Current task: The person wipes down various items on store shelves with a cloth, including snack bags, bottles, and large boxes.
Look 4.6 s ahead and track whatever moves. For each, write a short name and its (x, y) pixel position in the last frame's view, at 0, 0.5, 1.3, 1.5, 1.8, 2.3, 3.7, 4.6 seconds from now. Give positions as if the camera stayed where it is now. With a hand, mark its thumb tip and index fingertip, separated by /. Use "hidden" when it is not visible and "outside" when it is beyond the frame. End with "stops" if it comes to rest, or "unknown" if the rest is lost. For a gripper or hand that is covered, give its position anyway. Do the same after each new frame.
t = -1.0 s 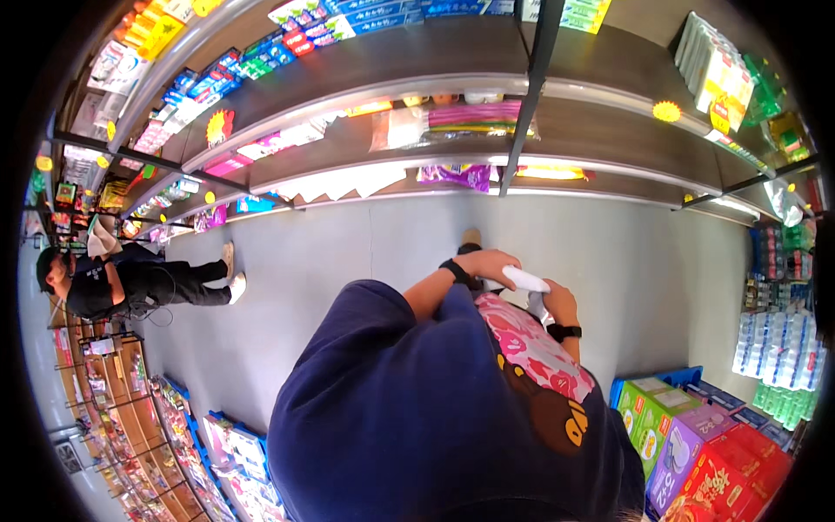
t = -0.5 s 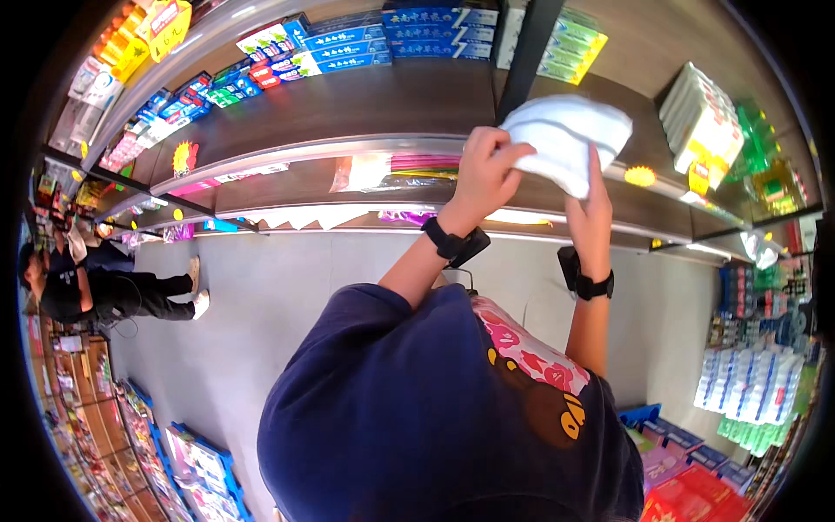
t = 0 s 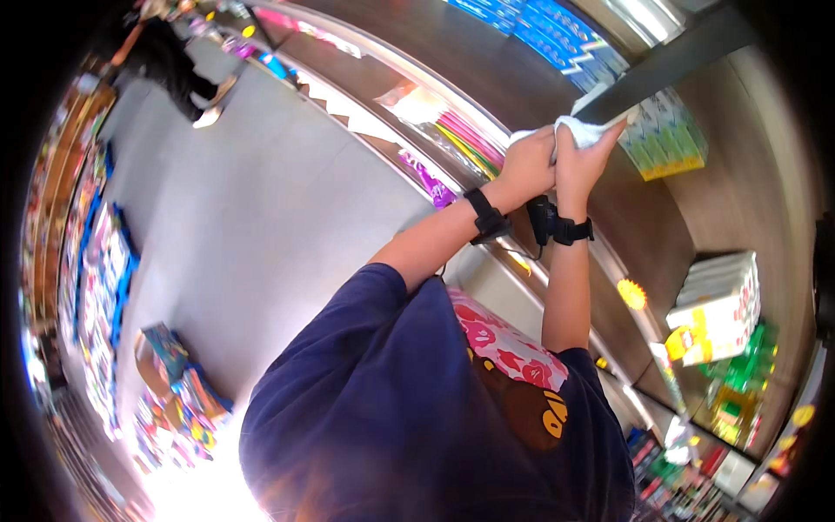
white cloth with gray stripe: (575, 129) (532, 136) (581, 205) (588, 222) (507, 272) (327, 296) (100, 260) (76, 184)
left hand: (567, 156)/(565, 138) (522, 175)/(515, 167) (554, 247)/(549, 241) (550, 263)/(545, 255) (479, 305)/(479, 296) (337, 312)/(323, 289) (94, 267)/(95, 273) (77, 191)/(76, 194)
right hand: (557, 124)/(613, 111) (519, 140)/(554, 120) (568, 215)/(590, 199) (569, 236)/(594, 219) (510, 289)/(516, 258) (346, 305)/(331, 285) (97, 243)/(98, 240) (77, 175)/(78, 174)

